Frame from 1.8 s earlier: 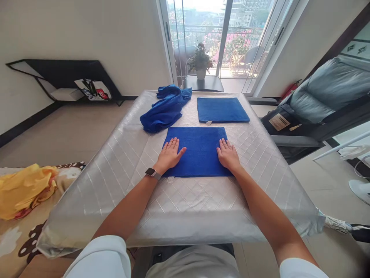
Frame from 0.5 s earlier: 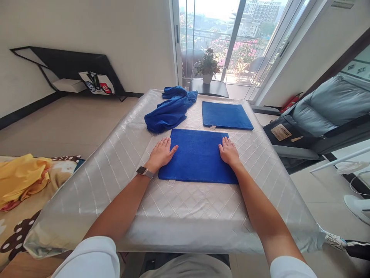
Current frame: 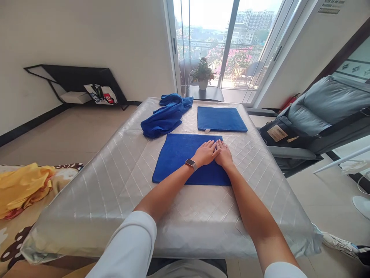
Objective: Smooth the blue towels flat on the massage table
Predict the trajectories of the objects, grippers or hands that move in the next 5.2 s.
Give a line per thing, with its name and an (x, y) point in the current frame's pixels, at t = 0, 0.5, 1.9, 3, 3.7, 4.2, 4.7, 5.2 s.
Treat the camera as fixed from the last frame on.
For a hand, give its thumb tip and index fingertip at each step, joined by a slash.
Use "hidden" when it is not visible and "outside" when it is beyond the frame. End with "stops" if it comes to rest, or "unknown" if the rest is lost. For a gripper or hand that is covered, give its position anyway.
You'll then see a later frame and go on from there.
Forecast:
left hand: (219, 151)/(216, 144) (185, 146)/(180, 139) (181, 146)/(175, 138) (183, 139)/(175, 133) (184, 136)/(177, 130) (219, 150)/(216, 143) (184, 152)/(178, 143) (177, 152)/(173, 144)

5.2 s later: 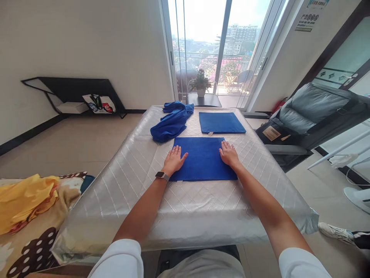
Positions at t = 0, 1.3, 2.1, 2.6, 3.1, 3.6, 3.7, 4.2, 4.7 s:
left hand: (187, 154)/(181, 147) (209, 162)/(204, 152) (190, 171)/(183, 159) (188, 167)/(182, 157) (228, 177)/(224, 164) (182, 176)/(177, 164) (183, 176)/(177, 164) (184, 177)/(178, 165) (181, 172)/(175, 160)
right hand: (220, 149)/(222, 143) (219, 158)/(221, 151) (221, 169)/(224, 159) (222, 173)/(227, 163) (224, 174)/(226, 165) (224, 174)/(226, 164) (224, 174)/(226, 164) (223, 165)/(223, 157) (219, 158)/(222, 151)

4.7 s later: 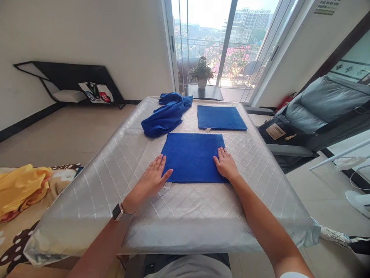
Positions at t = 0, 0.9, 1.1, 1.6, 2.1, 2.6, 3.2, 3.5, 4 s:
left hand: (172, 171)/(166, 157) (187, 151)/(183, 142) (180, 151)/(174, 142) (181, 151)/(174, 142) (181, 152)/(175, 143) (201, 154)/(196, 143) (199, 139)/(194, 133) (181, 137)/(176, 132) (183, 137)/(176, 132)
right hand: (215, 157)/(219, 149) (215, 157)/(219, 148) (215, 156)/(219, 148) (214, 149)/(218, 142) (214, 141)/(218, 135) stops

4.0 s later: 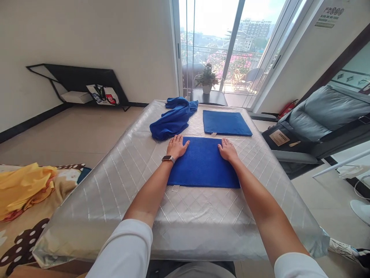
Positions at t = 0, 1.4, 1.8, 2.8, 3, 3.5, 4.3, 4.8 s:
left hand: (189, 141)/(182, 136) (191, 141)/(184, 136) (191, 141)/(183, 136) (189, 140)/(180, 135) (203, 143)/(195, 137) (207, 154)/(202, 145) (188, 156)/(181, 147) (188, 157)/(180, 148)

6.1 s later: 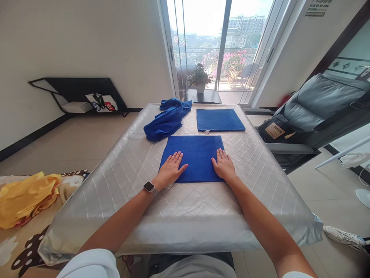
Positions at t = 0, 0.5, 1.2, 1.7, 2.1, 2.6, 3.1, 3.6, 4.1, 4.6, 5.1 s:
left hand: (187, 165)/(184, 154) (188, 165)/(184, 154) (187, 165)/(183, 154) (222, 176)/(220, 163) (194, 177)/(194, 165) (179, 177)/(177, 164) (179, 178)/(177, 165) (179, 178)/(177, 165) (216, 167)/(214, 156) (196, 157)/(192, 148) (177, 155)/(171, 147)
right hand: (212, 158)/(217, 150) (213, 158)/(218, 150) (214, 172)/(220, 162) (217, 173)/(219, 162) (214, 172)/(220, 162) (215, 173)/(219, 162) (212, 159)/(215, 150) stops

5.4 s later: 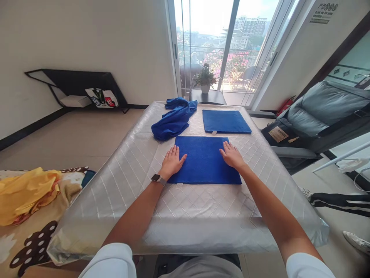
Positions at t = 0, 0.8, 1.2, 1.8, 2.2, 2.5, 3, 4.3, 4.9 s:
left hand: (186, 156)/(178, 147) (186, 155)/(178, 146) (229, 156)/(225, 148) (191, 150)/(184, 143) (188, 150)/(180, 143) (189, 150)/(181, 144) (189, 151)/(181, 143) (215, 144)/(211, 138) (187, 141)/(181, 135)

